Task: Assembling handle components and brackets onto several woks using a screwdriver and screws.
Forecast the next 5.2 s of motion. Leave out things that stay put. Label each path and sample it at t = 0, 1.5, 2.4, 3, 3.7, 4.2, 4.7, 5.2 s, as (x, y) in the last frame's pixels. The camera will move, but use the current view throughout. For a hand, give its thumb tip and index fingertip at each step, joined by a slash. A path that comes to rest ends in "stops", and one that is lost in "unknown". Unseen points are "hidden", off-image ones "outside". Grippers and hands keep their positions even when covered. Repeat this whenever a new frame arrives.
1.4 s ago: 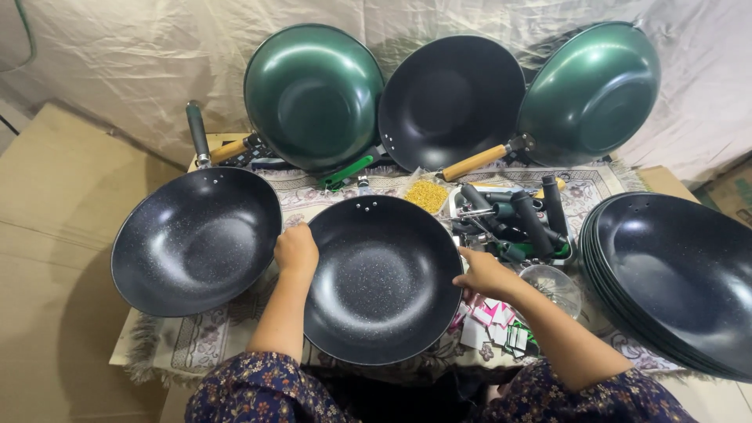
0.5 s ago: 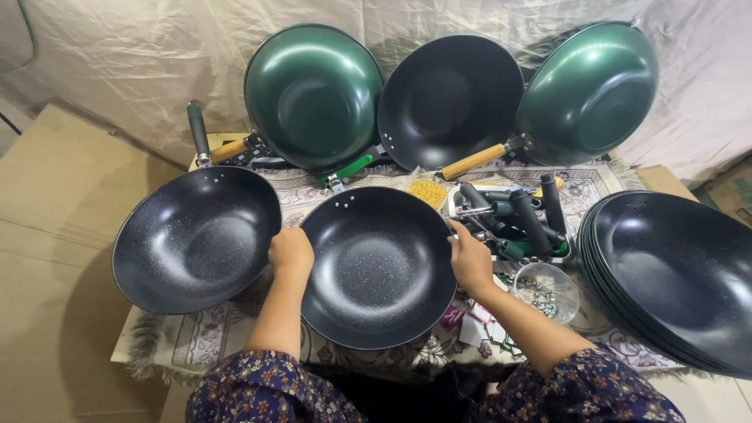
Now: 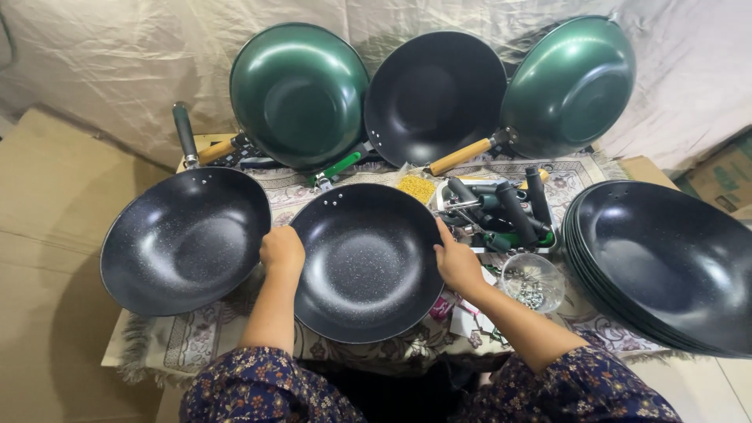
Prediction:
screwdriver with stars-and-stripes grip: hidden hidden hidden hidden hidden hidden (527, 200) (550, 188)
left hand: (283, 241)/(288, 245) (495, 246)/(507, 230) (494, 231)/(504, 196) (492, 233)/(511, 192) (515, 209)/(523, 188) (516, 205)/(519, 183) (509, 200)/(510, 180) (506, 200)/(509, 182)
right hand: (438, 247)/(438, 220) (528, 234)/(537, 209) (510, 231)/(512, 214) (536, 208)/(534, 204) (537, 210)/(532, 201) (542, 211)/(536, 201) (536, 215)/(548, 203) (560, 189)/(574, 183)

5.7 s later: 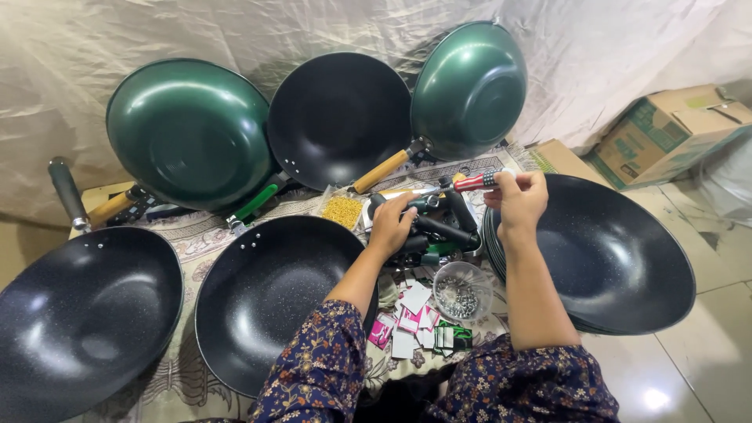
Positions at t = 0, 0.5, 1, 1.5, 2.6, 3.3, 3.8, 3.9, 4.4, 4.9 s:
screwdriver with stars-and-stripes grip: (468, 183) (444, 183) (343, 237) (292, 286) (263, 267) (257, 270) (253, 271) (251, 271) (256, 278) (252, 273)
left hand: (415, 209)/(420, 195) (388, 204)/(383, 191) (325, 230)/(339, 230) (280, 272)/(288, 273) (222, 256)/(224, 251) stops
right hand: (498, 174)/(512, 179) (475, 178)/(486, 185) (365, 245)/(378, 239) (295, 302)/(300, 279) (271, 281)/(277, 266) (272, 286)/(265, 269) (273, 289)/(257, 274) (267, 288)/(257, 271) (272, 297)/(273, 277) (265, 287)/(266, 270)

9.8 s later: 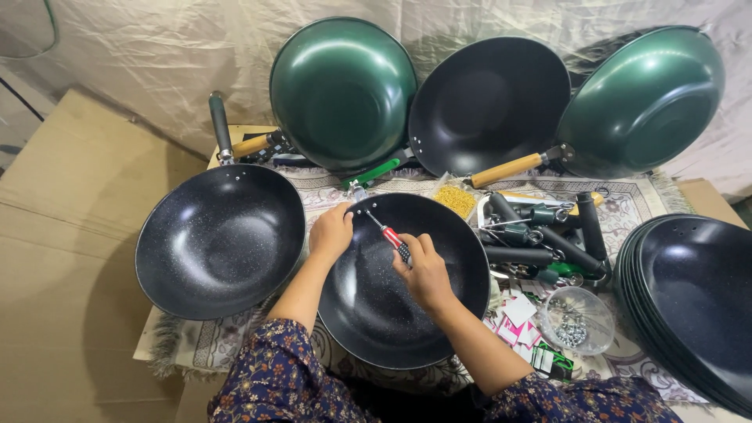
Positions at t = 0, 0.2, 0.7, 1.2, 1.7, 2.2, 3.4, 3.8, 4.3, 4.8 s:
screwdriver with stars-and-stripes grip: (390, 236) (396, 231) (396, 231) (400, 228) (395, 230) (398, 232) (537, 227) (573, 223) (558, 222) (558, 222)
left hand: (348, 216)/(349, 209) (348, 216)/(349, 209) (348, 216)/(350, 209) (348, 216)/(349, 210) (349, 217)/(349, 209) (348, 217)/(349, 209) (538, 248)/(533, 230) (550, 227)/(552, 203) (552, 237)/(552, 214) (543, 242)/(543, 218)
right hand: (397, 251)/(402, 237) (404, 247)/(408, 233) (403, 246)/(408, 232) (407, 249)/(407, 233) (400, 249)/(405, 231) (398, 249)/(409, 234) (544, 253)/(553, 237) (582, 232)/(588, 221) (571, 230)/(570, 218) (572, 237)/(565, 217)

